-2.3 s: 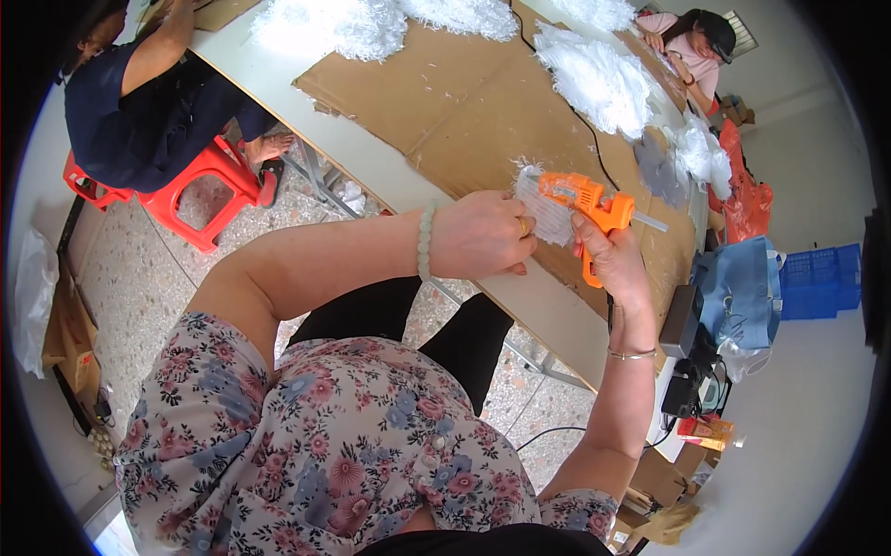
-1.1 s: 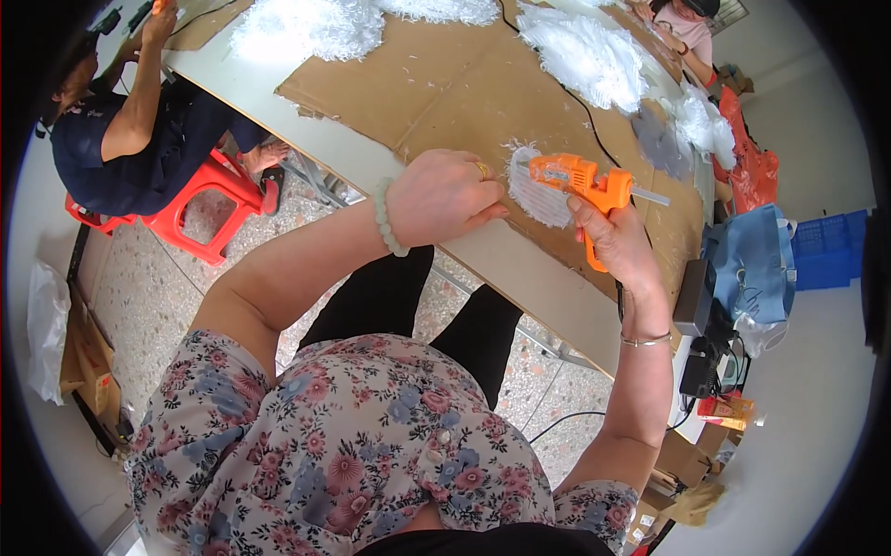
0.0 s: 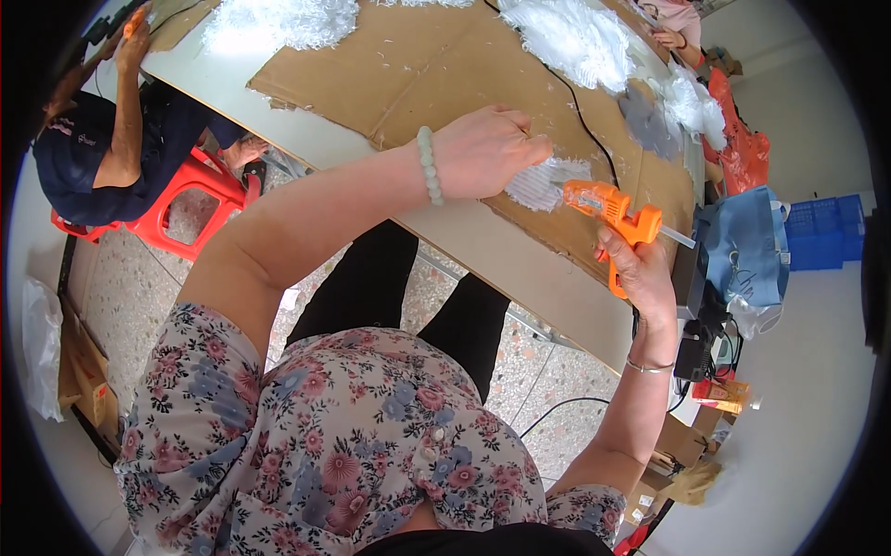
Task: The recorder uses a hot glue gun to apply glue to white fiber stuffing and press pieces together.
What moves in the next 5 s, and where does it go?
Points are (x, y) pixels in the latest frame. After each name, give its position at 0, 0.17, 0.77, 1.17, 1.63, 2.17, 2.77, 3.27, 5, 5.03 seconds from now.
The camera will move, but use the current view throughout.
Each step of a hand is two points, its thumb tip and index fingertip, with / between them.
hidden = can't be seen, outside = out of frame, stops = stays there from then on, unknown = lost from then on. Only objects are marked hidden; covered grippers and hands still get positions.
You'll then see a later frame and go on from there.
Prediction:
orange hot glue gun: (617, 213) (617, 214) (611, 225) (593, 220) (595, 219) (600, 224) (576, 199) (569, 179) (601, 247) (601, 245)
left hand: (512, 159)/(524, 156) (514, 159)/(522, 156) (520, 153)/(523, 153) (514, 149)/(522, 150) (513, 149)/(520, 151) (513, 147)/(523, 149) (503, 106)/(533, 109) (493, 83)/(515, 76) (532, 193)/(528, 164) (535, 188)/(529, 162)
right hand: (603, 231)/(603, 225) (601, 231)/(601, 226) (598, 247)/(597, 233) (580, 244)/(581, 230) (581, 244)/(582, 230) (585, 251)/(589, 235) (561, 228)/(570, 221) (554, 206)/(563, 197) (588, 269)/(589, 257) (586, 266)/(587, 255)

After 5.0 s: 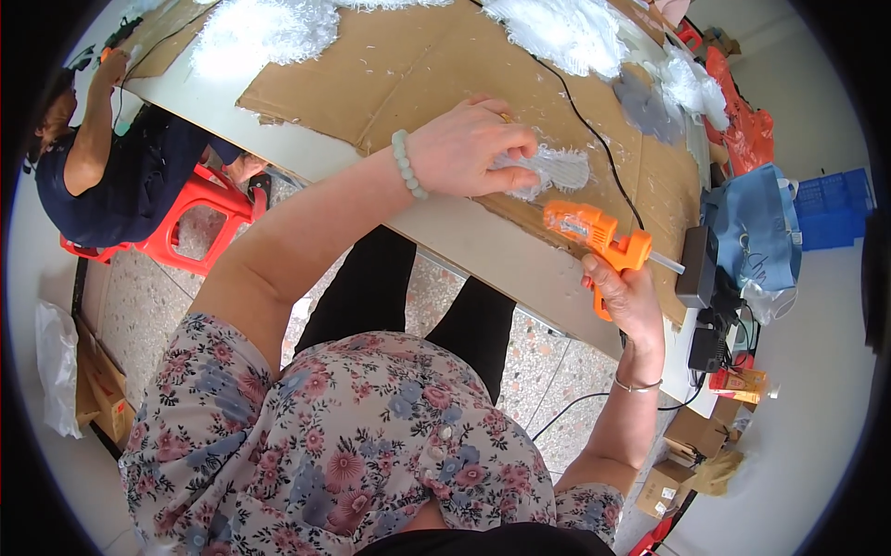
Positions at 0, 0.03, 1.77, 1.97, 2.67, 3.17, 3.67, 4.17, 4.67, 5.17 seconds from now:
orange hot glue gun: (601, 236) (601, 234) (578, 197) (568, 184) (562, 164) (591, 163) (588, 172) (580, 171) (577, 178) (580, 179)
white fuzzy fabric piece: (542, 171) (543, 172) (527, 159) stops
left hand: (525, 186)/(520, 157) (528, 181)/(521, 156) (526, 108)/(525, 116) (494, 59)/(503, 76) (464, 79)/(474, 71) (475, 82)/(482, 79) (478, 88)/(488, 81) (489, 116)/(486, 118) (498, 124)/(508, 130) (492, 115)/(510, 119)
right hand: (588, 260)/(590, 248) (586, 257)/(588, 247) (561, 222)/(563, 213) (548, 207)/(551, 206) (547, 184)/(554, 180) (573, 179)/(573, 176) (571, 189)/(575, 189) (562, 192)/(568, 187) (558, 203)/(565, 196) (560, 198)/(567, 196)

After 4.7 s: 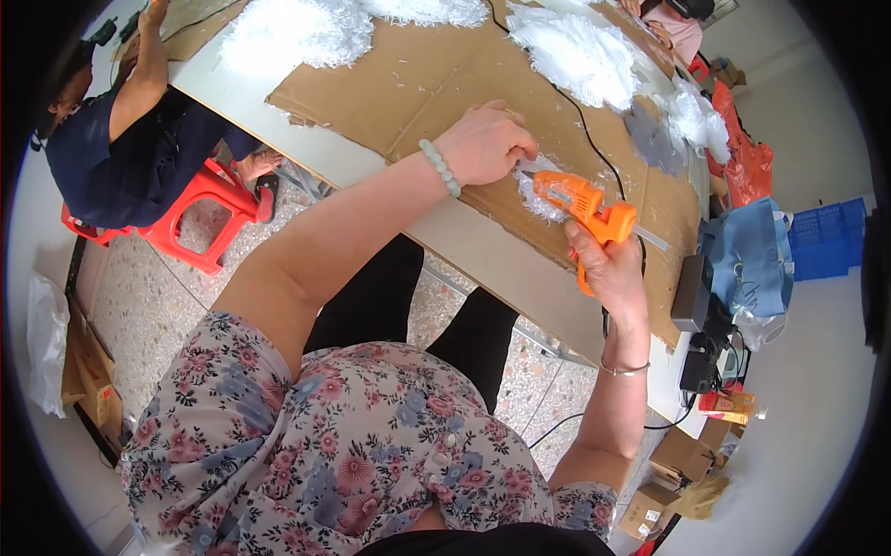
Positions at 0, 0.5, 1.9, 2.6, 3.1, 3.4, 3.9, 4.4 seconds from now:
orange hot glue gun: (588, 206) (591, 207) (630, 218) (657, 254) (642, 229) (643, 232) (645, 242) (645, 250)
white fuzzy fabric piece: (544, 188) (546, 187) (564, 198) (576, 201) stops
left hand: (517, 149)/(525, 155) (512, 139)/(528, 145) (531, 170)/(548, 174) (545, 183)/(557, 185) (550, 190)/(548, 190) stops
right hand: (569, 228)/(575, 222) (572, 224)/(577, 222) (614, 233)/(613, 233) (643, 263)/(640, 257) (625, 241)/(624, 241) (630, 244)/(627, 246) (630, 255)/(629, 261) (629, 261)/(627, 264)

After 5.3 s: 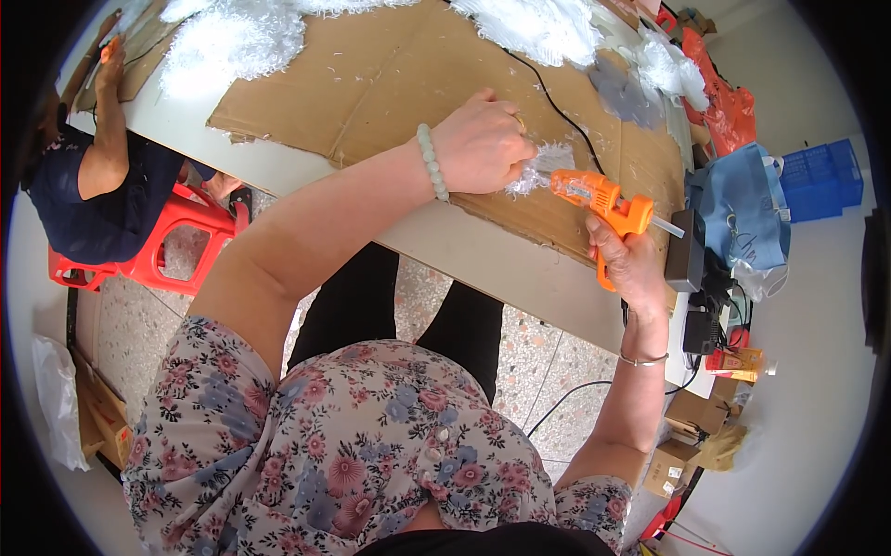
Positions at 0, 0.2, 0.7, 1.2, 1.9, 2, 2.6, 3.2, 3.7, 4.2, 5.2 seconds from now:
orange hot glue gun: (607, 200) (628, 220) (607, 197) (620, 218) (612, 215) (606, 208) (597, 205) (616, 214) (621, 207) (621, 211) (609, 199)
right hand: (591, 220)/(592, 217) (614, 235)/(612, 225) (589, 214)/(589, 207) (605, 233)/(605, 229) (595, 230)/(594, 223) (591, 225)/(589, 217) (583, 224)/(583, 222) (602, 225)/(599, 225) (608, 214)/(607, 217) (605, 219)/(603, 225) (594, 212)/(594, 215)

